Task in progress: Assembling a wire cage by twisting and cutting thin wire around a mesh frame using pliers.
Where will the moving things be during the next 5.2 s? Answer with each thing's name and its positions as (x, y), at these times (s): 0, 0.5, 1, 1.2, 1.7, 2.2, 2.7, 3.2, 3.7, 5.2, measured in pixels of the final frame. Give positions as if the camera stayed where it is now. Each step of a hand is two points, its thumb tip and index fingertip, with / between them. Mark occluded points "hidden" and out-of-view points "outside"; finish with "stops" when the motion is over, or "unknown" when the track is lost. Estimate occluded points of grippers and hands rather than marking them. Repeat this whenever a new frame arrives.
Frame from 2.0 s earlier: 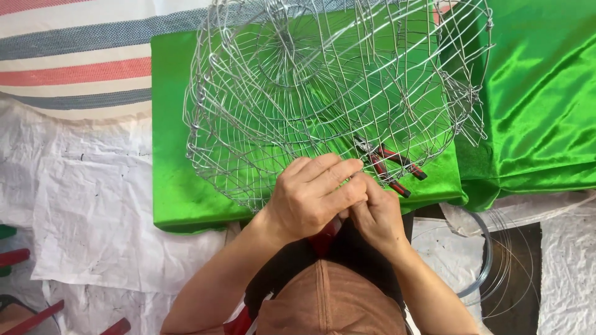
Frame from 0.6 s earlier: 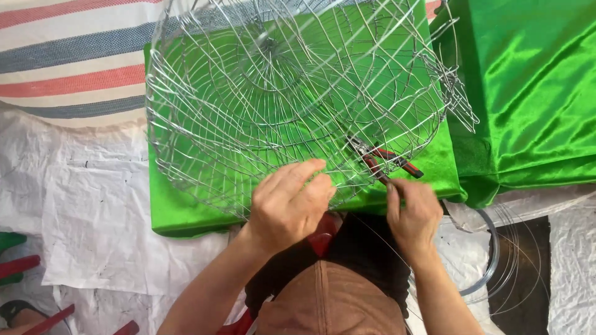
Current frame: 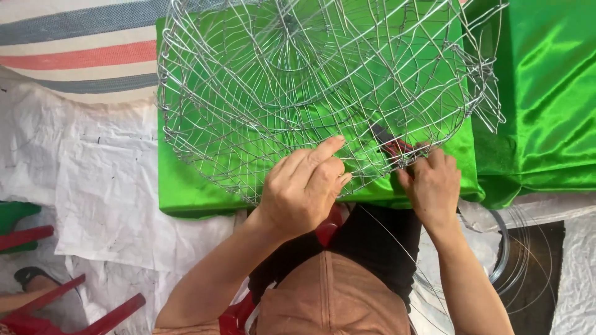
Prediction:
wire mesh cage: (315, 79) (314, 80) (317, 81) (315, 81) (324, 81) (322, 79) (316, 77) (315, 69) (316, 73) (321, 68)
red and black pliers: (395, 148) (413, 243) (380, 193) (375, 190) (383, 194) (390, 190) (399, 187) (396, 184) (396, 185) (389, 221)
left hand: (346, 173)/(339, 166) (349, 165)/(336, 175) (357, 165)/(341, 166) (358, 167)/(343, 165) (339, 166)/(378, 166) (357, 153)/(368, 148) (351, 147)/(366, 140) (339, 144)/(386, 155) (338, 149)/(376, 133) (351, 153)/(357, 143)
right hand: (402, 172)/(419, 173) (411, 279)/(404, 266) (386, 213)/(387, 195) (385, 203)/(382, 192) (393, 209)/(394, 197) (403, 207)/(405, 198) (423, 211)/(417, 190) (412, 214)/(404, 189) (406, 210)/(405, 191) (401, 247)/(384, 229)

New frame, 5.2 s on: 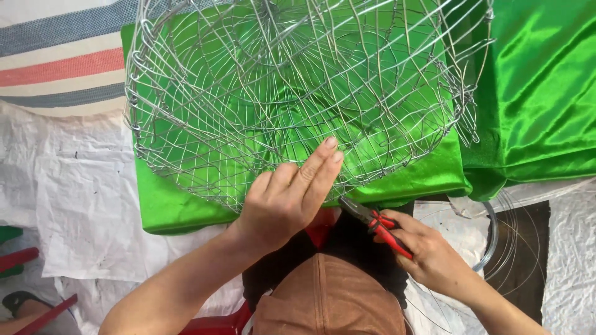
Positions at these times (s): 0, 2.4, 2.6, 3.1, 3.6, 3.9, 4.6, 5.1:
wire mesh cage: (296, 79) hidden (303, 85) (292, 90) (240, 83) (213, 95) (218, 111) (236, 104)
red and black pliers: (379, 226) (374, 239) (376, 243) (394, 236) (400, 240) (297, 240) (294, 225) (309, 234)
right hand: (393, 249)/(375, 232) (382, 256)/(371, 239) (381, 255)/(372, 242) (400, 254)/(388, 237) (380, 276)/(370, 236) (307, 299)/(272, 250) (298, 284)/(279, 266) (307, 288)/(288, 246)

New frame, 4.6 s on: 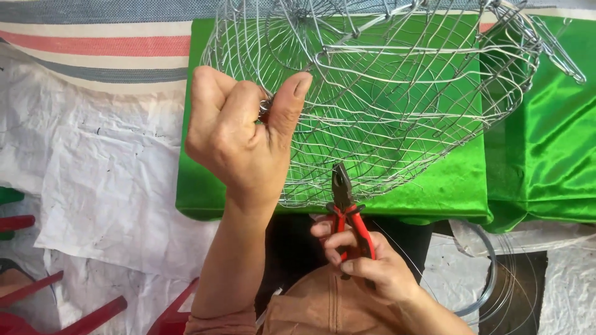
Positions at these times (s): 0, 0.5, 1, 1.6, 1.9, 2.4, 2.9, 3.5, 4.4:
wire mesh cage: (359, 84) (364, 83) (358, 84) (379, 82) (387, 80) (374, 78) (381, 80) (382, 78) (374, 80)
red and black pliers: (347, 214) (357, 226) (404, 197) (391, 186) (394, 186) (400, 182) (408, 181) (397, 179) (398, 216)
left hand: (302, 77)/(262, 117) (293, 47)/(253, 91) outside/(227, 39) outside (408, 43)/outside (383, 124)/(370, 136) (390, 113)/(384, 127) (404, 116)/(389, 128) (384, 112)/(368, 135)
right hand: (345, 270)/(329, 250) (351, 276)/(333, 236) (425, 206)/(419, 201) (413, 194)/(410, 198) (416, 197)/(410, 194) (418, 192)/(418, 191) (429, 197)/(423, 191) (410, 192)/(407, 183) (388, 253)/(377, 218)

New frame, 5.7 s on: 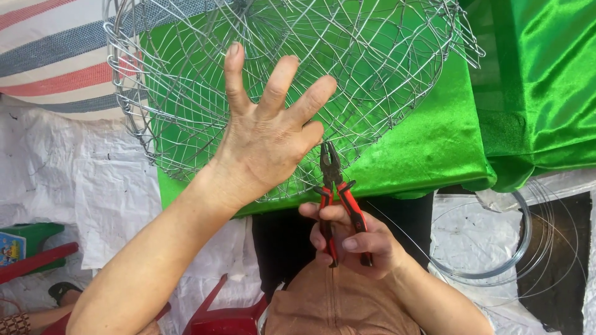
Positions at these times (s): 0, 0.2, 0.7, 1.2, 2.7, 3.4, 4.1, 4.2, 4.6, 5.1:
wire mesh cage: (284, 65) (285, 66) (286, 66) (279, 67) (270, 73) (259, 87) (254, 97) (255, 97) (257, 100) (253, 98)
red and black pliers: (336, 191) (338, 191) (341, 199) (404, 183) (409, 149) stops
thin wire strand: (399, 228) (399, 228) (399, 228) hidden (362, 173) (352, 175) (338, 173) (337, 174) (360, 208) (364, 211)
left hand: (297, 116)/(298, 137) (296, 121)/(297, 140) (302, 137)/(306, 148) (314, 147)/(299, 149) (316, 155)/(297, 154) (316, 168)/(293, 159) (281, 151)/(286, 164) (279, 148)/(288, 159) (283, 148)/(287, 164) (285, 151)/(285, 168)
right hand: (348, 248)/(323, 211) (344, 242)/(327, 222) (335, 241)/(320, 227) (394, 217)/(394, 199) (360, 168)/(353, 169) (355, 180)/(353, 174) (353, 179)/(345, 181) (351, 179)/(349, 191) (346, 188)/(363, 207) (352, 183)/(363, 205)

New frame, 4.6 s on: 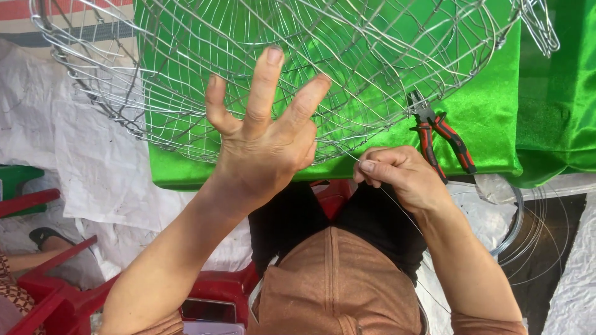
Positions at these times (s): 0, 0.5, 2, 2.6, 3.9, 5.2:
wire mesh cage: (272, 45) (267, 41) (274, 33) (277, 30) (295, 32) (303, 29)
thin wire strand: (386, 194) (389, 197) (362, 157) (356, 136) (352, 137) (350, 134)
left hand: (297, 111)/(299, 130) (298, 114)/(297, 134) (318, 110)/(309, 129) (295, 90)/(323, 104) (320, 100)/(368, 36) (338, 133)/(391, 50)
right hand: (360, 165)/(375, 188) (367, 160)/(375, 186) (365, 158)/(354, 166) (364, 143)/(366, 144) (354, 151)/(356, 161) (360, 144)/(361, 129)

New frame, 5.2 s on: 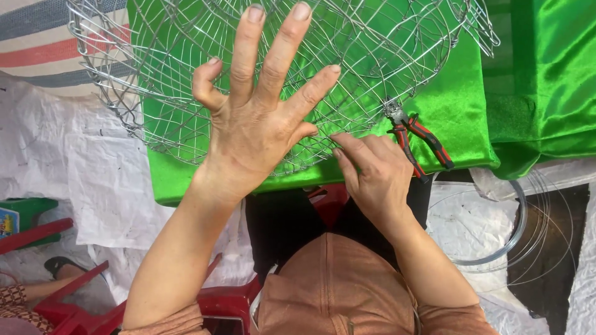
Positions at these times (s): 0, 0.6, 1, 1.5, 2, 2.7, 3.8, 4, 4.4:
wire mesh cage: (275, 51) (278, 50) (287, 48) (294, 38) stops
thin wire strand: (332, 140) (320, 139) (351, 170) (390, 211) stops
left hand: (315, 139)/(341, 62) (322, 148)/(349, 67) (312, 129)/(341, 55) (310, 115)/(347, 31) (340, 196)/(339, 184) (354, 182)/(357, 167) (343, 126)/(337, 122) (341, 124)/(336, 123) (346, 129)/(343, 129)
right hand: (338, 147)/(336, 134) (328, 155)/(318, 132) (348, 154)/(350, 139) (347, 146)/(349, 129) (367, 126)/(366, 112) (356, 149)/(353, 141) (342, 154)/(353, 146) (347, 152)/(355, 146) (407, 153)/(421, 154)

